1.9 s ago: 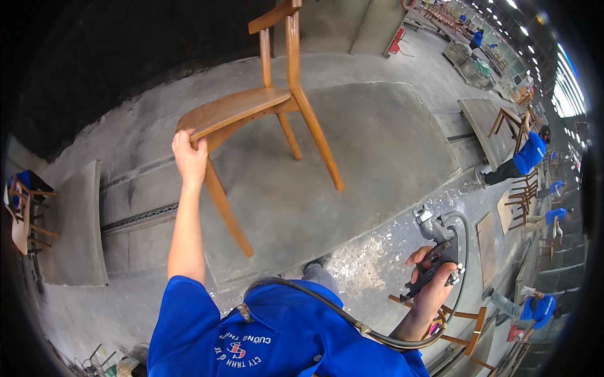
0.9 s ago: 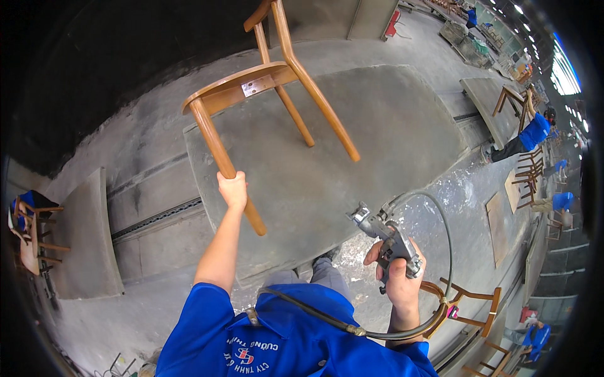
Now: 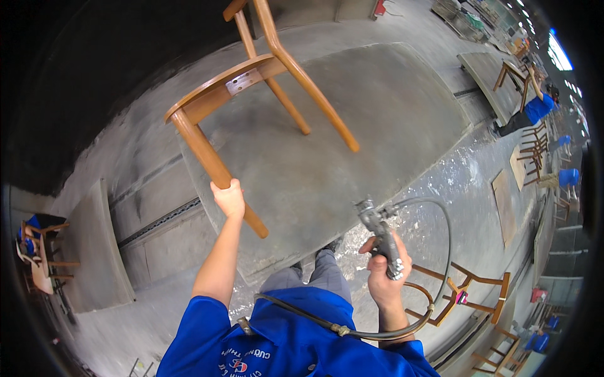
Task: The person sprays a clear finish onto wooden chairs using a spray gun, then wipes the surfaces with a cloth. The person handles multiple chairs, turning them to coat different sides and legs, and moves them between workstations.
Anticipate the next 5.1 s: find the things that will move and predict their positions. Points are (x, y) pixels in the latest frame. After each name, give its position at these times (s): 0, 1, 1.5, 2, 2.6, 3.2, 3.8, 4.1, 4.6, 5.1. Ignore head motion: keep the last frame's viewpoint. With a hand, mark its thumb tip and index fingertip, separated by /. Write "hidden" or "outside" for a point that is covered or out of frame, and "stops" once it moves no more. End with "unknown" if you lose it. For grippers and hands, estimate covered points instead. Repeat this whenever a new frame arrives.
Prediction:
wooden chair: (226, 85) (254, 80) (258, 82) (267, 78) (274, 88) (290, 110) (345, 118) (354, 117) stops
metal spray gun: (380, 234) (329, 173) (333, 181) (375, 206) (422, 112) (445, 124) (455, 252) (461, 276) (455, 294) (504, 281)
dark spray hose: (342, 330) (302, 260) (314, 255) (347, 277) (449, 178) (464, 181) (439, 309) (420, 346) (426, 347) (465, 343)
left hand: (232, 180)/(225, 180) (236, 185)/(222, 182) (240, 188)/(225, 185) (245, 193)/(229, 190) (256, 220)/(250, 224) (281, 232)/(267, 236) (329, 206)/(320, 209) (340, 264)/(335, 268) (324, 309)/(322, 321) (269, 245)/(274, 247)
right hand: (371, 257)/(380, 225) (321, 179)/(329, 172) (325, 189)/(336, 178) (371, 206)/(371, 208) (425, 110)/(417, 122) (456, 121)/(438, 126) (467, 246)/(447, 254) (480, 279)/(451, 287) (466, 289)/(449, 296) (516, 290)/(496, 270)

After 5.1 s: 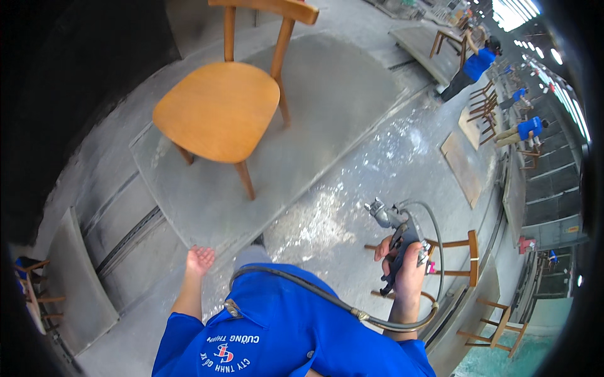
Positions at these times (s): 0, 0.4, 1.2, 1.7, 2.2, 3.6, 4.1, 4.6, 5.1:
wooden chair: (219, 109) (219, 106) (193, 142) (232, 126) (248, 121) stops
metal spray gun: (401, 234) (421, 214) (404, 138) (371, 104) (374, 115) (340, 124) (364, 115) (399, 112) (420, 101)
dark spray hose: (361, 315) (308, 301) (319, 235) (350, 202) (348, 206) (336, 211) (332, 205) (341, 213) (343, 218)
left hand: (195, 243)/(203, 246) (171, 134)/(186, 135) (140, 186)/(152, 177) (249, 166)/(268, 172) (248, 170)/(238, 158) (261, 184)/(255, 150) (255, 179)/(259, 151) (234, 188)/(242, 161) (243, 190)/(245, 159)
right hand: (418, 243)/(392, 223) (440, 253)/(401, 222) (411, 142)/(394, 131) (374, 112)/(362, 101) (387, 132)/(369, 113) (357, 124)/(333, 133) (409, 132)/(355, 108) (416, 129)/(394, 112) (448, 116)/(412, 103)

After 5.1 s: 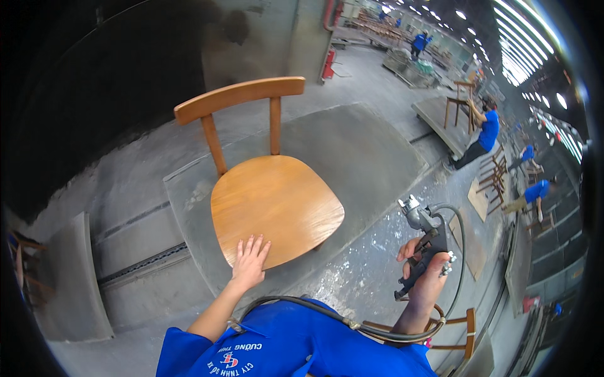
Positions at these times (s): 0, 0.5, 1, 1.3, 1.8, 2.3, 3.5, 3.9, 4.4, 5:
metal spray gun: (429, 236) (303, 54) outside (413, 36) (336, 160) (263, 140) (339, 190) (325, 216) (320, 289) (346, 323)
dark spray hose: (352, 324) (308, 343) (355, 297) (405, 294) (342, 357) (310, 324) outside outside outside outside
left hand: (261, 270)/(268, 243) (269, 268)/(271, 242) (271, 267)/(272, 242) (269, 267)/(272, 241) (245, 315)/(266, 304) (247, 338)/(260, 330) (249, 360)/(266, 352) (247, 362)/(266, 356) (248, 371)/(266, 367) outside
right hand: (447, 256)/(423, 231) outside/(301, 76) outside/(262, 5) outside/(402, 33) (339, 120)/(334, 166) (244, 113)/(261, 142) (326, 163)/(335, 191) (318, 198)/(329, 225) (330, 284)/(324, 297) (350, 326)/(344, 331)

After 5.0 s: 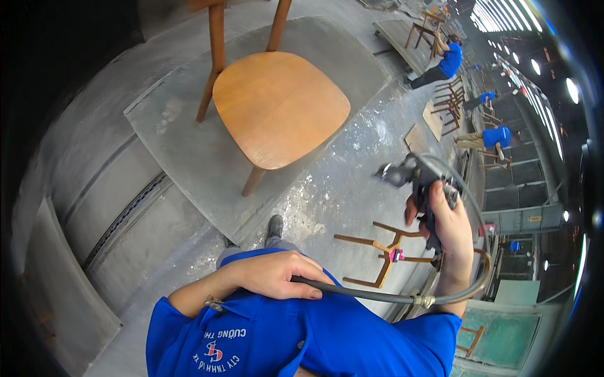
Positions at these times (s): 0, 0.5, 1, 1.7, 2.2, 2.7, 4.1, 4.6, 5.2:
wooden chair: (279, 107) (279, 107) (279, 107) (288, 68) (279, 37) (285, 29) (363, 71) (350, 73) (371, 75)
metal spray gun: (425, 184) (449, 214) (445, 217) (447, 158) (448, 136) (446, 138) (445, 136) (440, 123) (427, 138)
dark spray hose: (424, 301) (422, 304) (426, 274) (429, 220) (434, 194) (449, 176) (437, 171) (444, 150) (431, 166)
left hand: (319, 298)/(335, 288) (237, 220)/(239, 222) (258, 185)/(235, 188) (280, 129)/(261, 135) (267, 89)/(248, 92) (264, 85)/(245, 81) (288, 117)/(274, 110) (256, 144)/(245, 143) (276, 200)/(271, 205)
right hand: (439, 180)/(416, 197) (460, 219)/(439, 226) (456, 216)/(439, 218) (461, 158)/(444, 160) (462, 141)/(441, 144) (471, 152)/(438, 131) (451, 134)/(438, 142) (448, 122)/(437, 130) (430, 134)/(425, 144)

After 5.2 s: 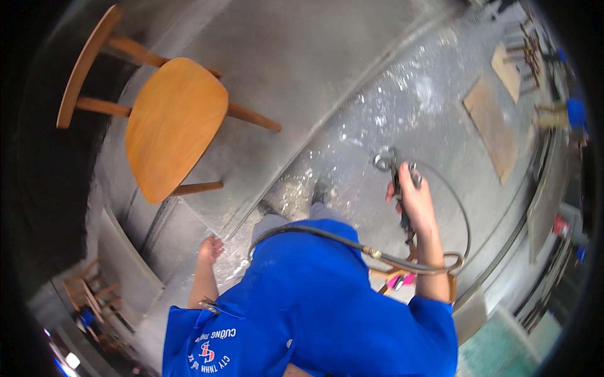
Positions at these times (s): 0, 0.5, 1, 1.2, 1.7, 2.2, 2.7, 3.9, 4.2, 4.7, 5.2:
wooden chair: (176, 125) (159, 127) (192, 101) (218, 64) (231, 43) stops
metal spray gun: (398, 174) (386, 174) (353, 205) (333, 246) (217, 249) (287, 286) (229, 239) (201, 344) (199, 360) outside outside
dark spray hose: (372, 252) (399, 224) (389, 247) (375, 268) (337, 264) (350, 282) (299, 187) (260, 274) (256, 298) (282, 344) (268, 348)
left hand: (212, 236)/(215, 236) (150, 194)/(164, 185) (201, 151)/(216, 144) (253, 110)/(263, 107) (246, 198)/(250, 202) (224, 226)/(232, 235) (231, 250)/(238, 246) (259, 358)/(260, 354) (252, 373)/(254, 370) (246, 360)/(248, 360) (261, 376)/(262, 375)
right hand: (403, 165)/(395, 185) (399, 159)/(385, 173) (366, 201)/(356, 207) (340, 261)/(338, 245) (205, 271)/(228, 228) (275, 297)/(289, 266) (224, 240)/(237, 242) (205, 348)/(194, 341) (204, 362)/(193, 359) outside outside

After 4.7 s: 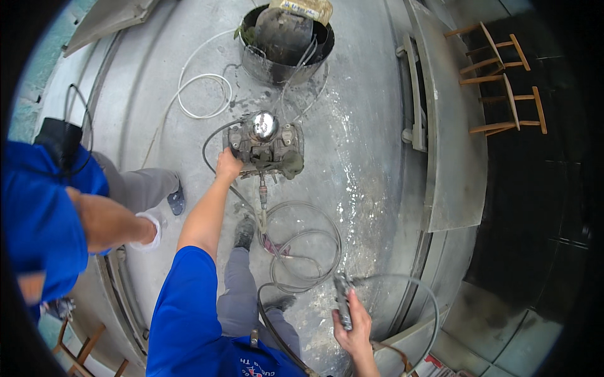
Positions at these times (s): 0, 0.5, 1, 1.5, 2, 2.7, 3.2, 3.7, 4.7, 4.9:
metal spray gun: (343, 300) (224, 172) (220, 170) hidden hidden hidden hidden hidden hidden hidden
dark spray hose: (297, 363) (267, 297) (224, 246) (314, 262) stops
dark purple sanding sheet: hidden (191, 178) (206, 235) (318, 299) outside outside outside outside outside outside
left hand: (237, 159)/(230, 152) (185, 193)/(187, 197) (197, 262)/(199, 263) (302, 307)/(296, 308) outside outside outside outside (394, 375)/(395, 374) outside
right hand: (335, 313)/(350, 289) (229, 192)/(224, 156) (223, 189)/(221, 165) (319, 275)/(310, 268) outside outside outside outside outside outside

